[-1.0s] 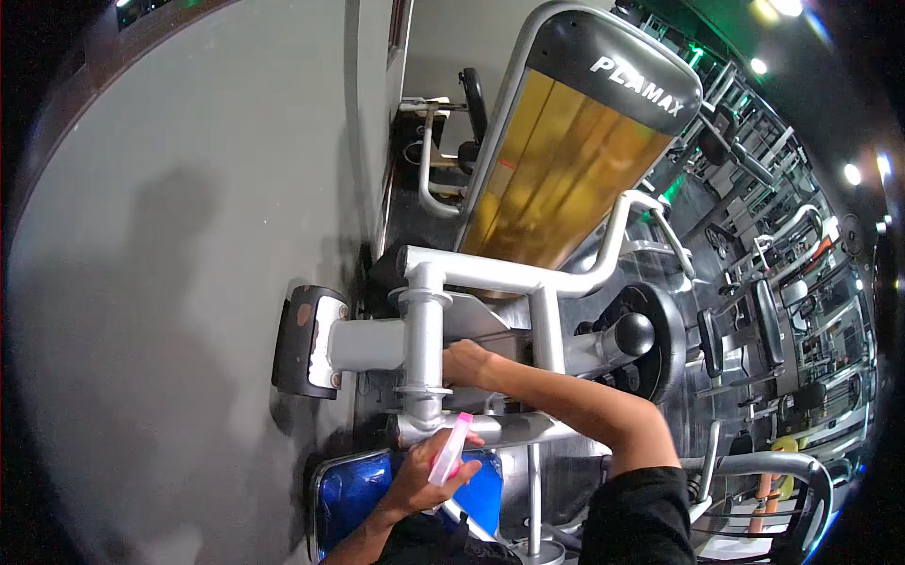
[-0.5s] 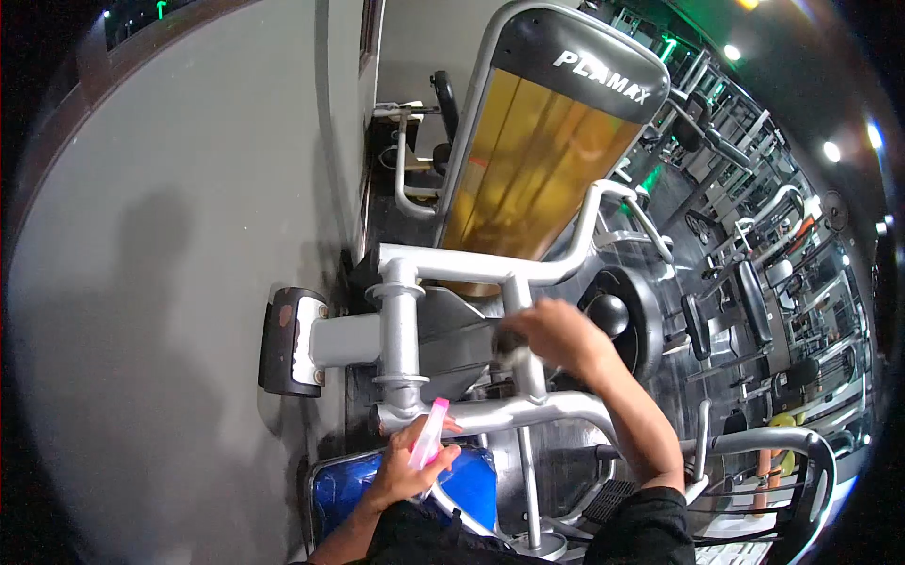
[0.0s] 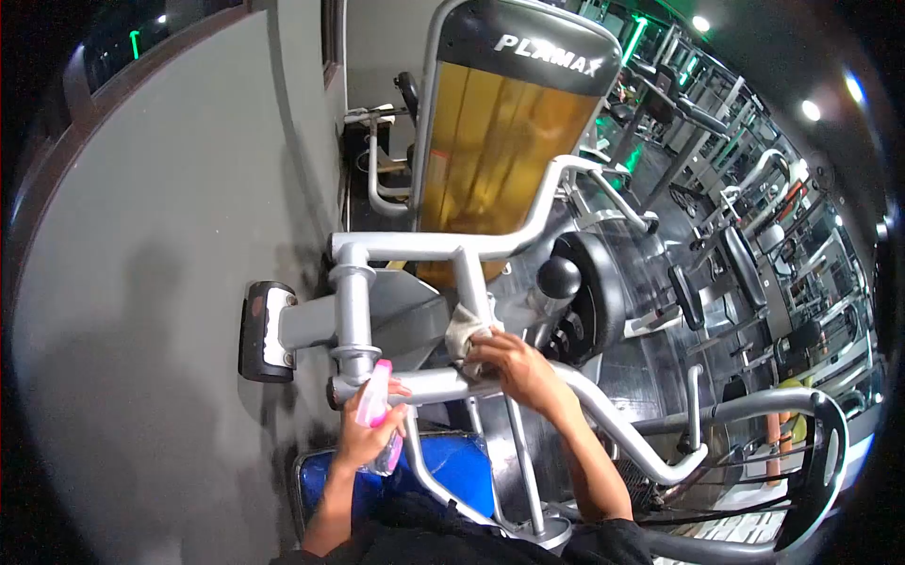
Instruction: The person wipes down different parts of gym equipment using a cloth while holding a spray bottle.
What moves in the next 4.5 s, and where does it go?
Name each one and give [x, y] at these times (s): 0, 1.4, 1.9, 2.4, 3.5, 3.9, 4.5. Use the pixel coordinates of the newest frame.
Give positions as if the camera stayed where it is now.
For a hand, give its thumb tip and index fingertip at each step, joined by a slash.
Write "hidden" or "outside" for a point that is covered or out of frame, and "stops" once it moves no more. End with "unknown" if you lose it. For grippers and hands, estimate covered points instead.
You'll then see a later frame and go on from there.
clear and pink spray bottle: [379, 414] [307, 467] [276, 454] [302, 475] [385, 503] [361, 523] [361, 517]
off-white cleaning cloth: [470, 339] [373, 382] [410, 426] [431, 423] [441, 432] [492, 393] [489, 407]
left hand: [403, 405]/[397, 378] [323, 452]/[312, 430] [289, 441]/[278, 419] [317, 461]/[309, 443] [408, 494]/[402, 472] [379, 508]/[368, 489] [384, 506]/[373, 486]
right hand: [504, 361]/[471, 348] [380, 421]/[359, 395] [423, 418]/[418, 405] [444, 417]/[434, 408] [455, 431]/[447, 425] [476, 414]/[490, 388] [489, 418]/[499, 393]

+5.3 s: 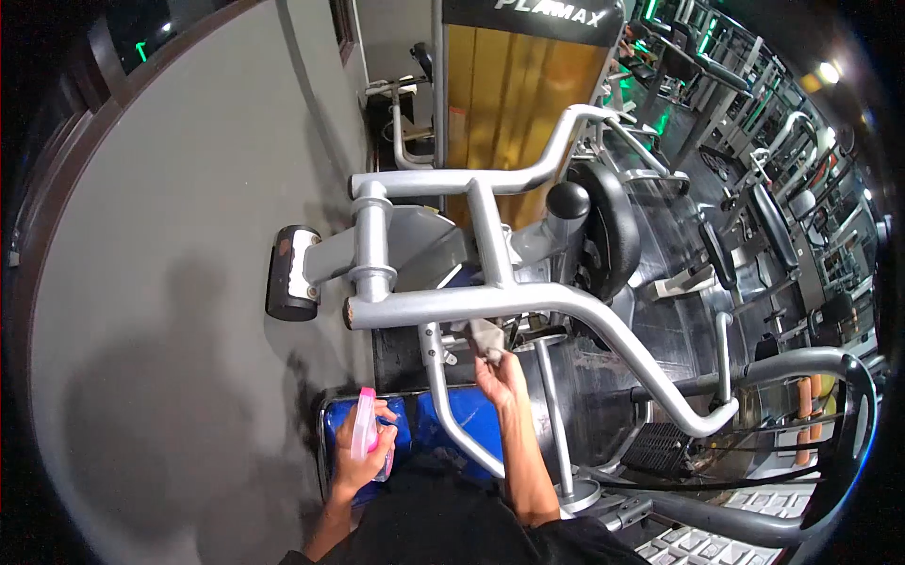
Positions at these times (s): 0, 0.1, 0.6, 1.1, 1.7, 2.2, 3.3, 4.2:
clear and pink spray bottle: [369, 435] [368, 432] [396, 431] [440, 493] outside outside outside outside
off-white cleaning cloth: [485, 340] [502, 345] [533, 388] [547, 460] [572, 523] [532, 534] outside outside
left hand: [393, 425]/[383, 402] [391, 423]/[381, 400] [422, 431]/[415, 409] [467, 493]/[458, 470] outside outside outside outside
right hand: [493, 340]/[490, 326] [510, 343]/[505, 328] [556, 384]/[535, 372] [566, 463]/[542, 436] [591, 519]/[563, 505] [542, 528]/[514, 525] outside outside/[669, 563]

